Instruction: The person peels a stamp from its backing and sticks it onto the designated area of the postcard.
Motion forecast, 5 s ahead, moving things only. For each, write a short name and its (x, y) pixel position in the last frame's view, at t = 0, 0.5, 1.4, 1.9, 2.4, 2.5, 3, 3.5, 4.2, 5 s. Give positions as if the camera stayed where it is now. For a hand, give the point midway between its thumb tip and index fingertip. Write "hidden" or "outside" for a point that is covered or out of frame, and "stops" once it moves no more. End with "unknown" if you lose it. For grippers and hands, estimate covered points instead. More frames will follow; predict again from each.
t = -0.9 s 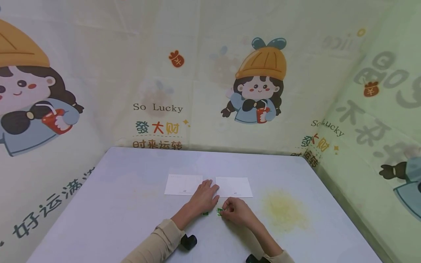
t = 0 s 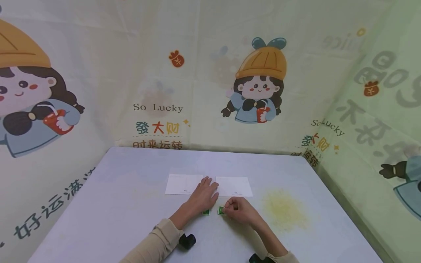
green postage stamp: (222, 210) (222, 209) (226, 202) (226, 199) (225, 201) (225, 202) (222, 203) (220, 204) (219, 207) (219, 208)
left hand: (217, 192) (218, 191) (218, 199) (223, 203) (224, 203) (224, 203) (222, 203) (220, 204) (219, 208) (220, 209)
right hand: (223, 213) (223, 212) (228, 206) (230, 204) (229, 206) (229, 206) (227, 207) (223, 207) (222, 210) (222, 212)

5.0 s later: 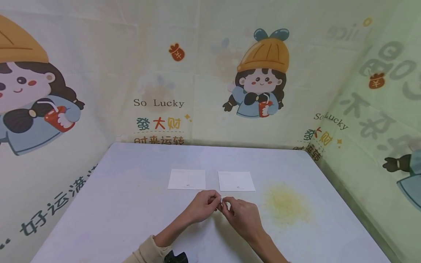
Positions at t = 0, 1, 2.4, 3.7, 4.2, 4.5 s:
green postage stamp: (221, 203) (226, 199) (219, 204) (226, 204) (236, 200) (238, 198)
small white stamp backing paper: hidden (222, 201) (219, 200) hidden (231, 216) (231, 216)
right hand: (224, 206) (232, 202) (221, 209) (227, 207) (235, 205) (242, 201)

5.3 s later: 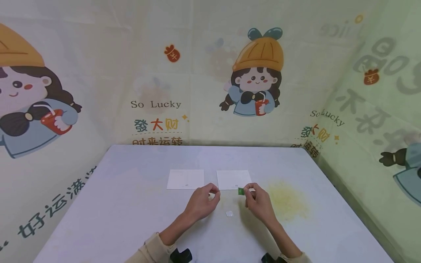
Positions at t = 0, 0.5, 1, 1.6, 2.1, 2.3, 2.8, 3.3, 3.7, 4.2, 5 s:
green postage stamp: (241, 191) (243, 188) (244, 185) (244, 181) (246, 179) (247, 178) (247, 176) stops
left hand: (219, 196) (220, 192) (222, 189) (223, 187) stops
right hand: (245, 192) (246, 189) (248, 186) (249, 181) (250, 179) (251, 178) (251, 177) stops

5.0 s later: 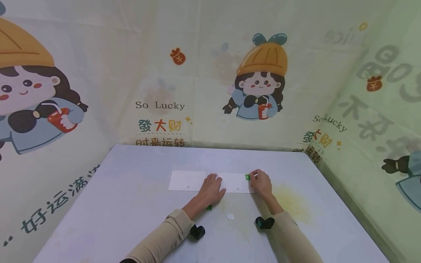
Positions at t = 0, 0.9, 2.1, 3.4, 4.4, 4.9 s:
right hand: (253, 177) (252, 178) (254, 175) (245, 182) (243, 184) unknown

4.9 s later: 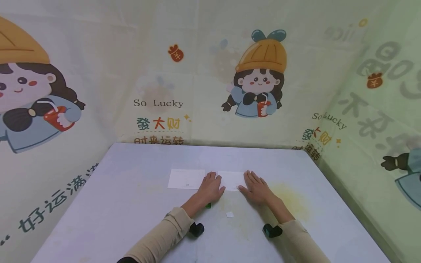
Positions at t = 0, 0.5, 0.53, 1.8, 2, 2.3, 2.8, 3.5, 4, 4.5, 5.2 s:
left hand: (222, 185) (222, 185) (222, 185) (221, 185) (221, 185) (221, 185) (222, 185) (221, 183) (221, 182) (220, 184) (208, 187)

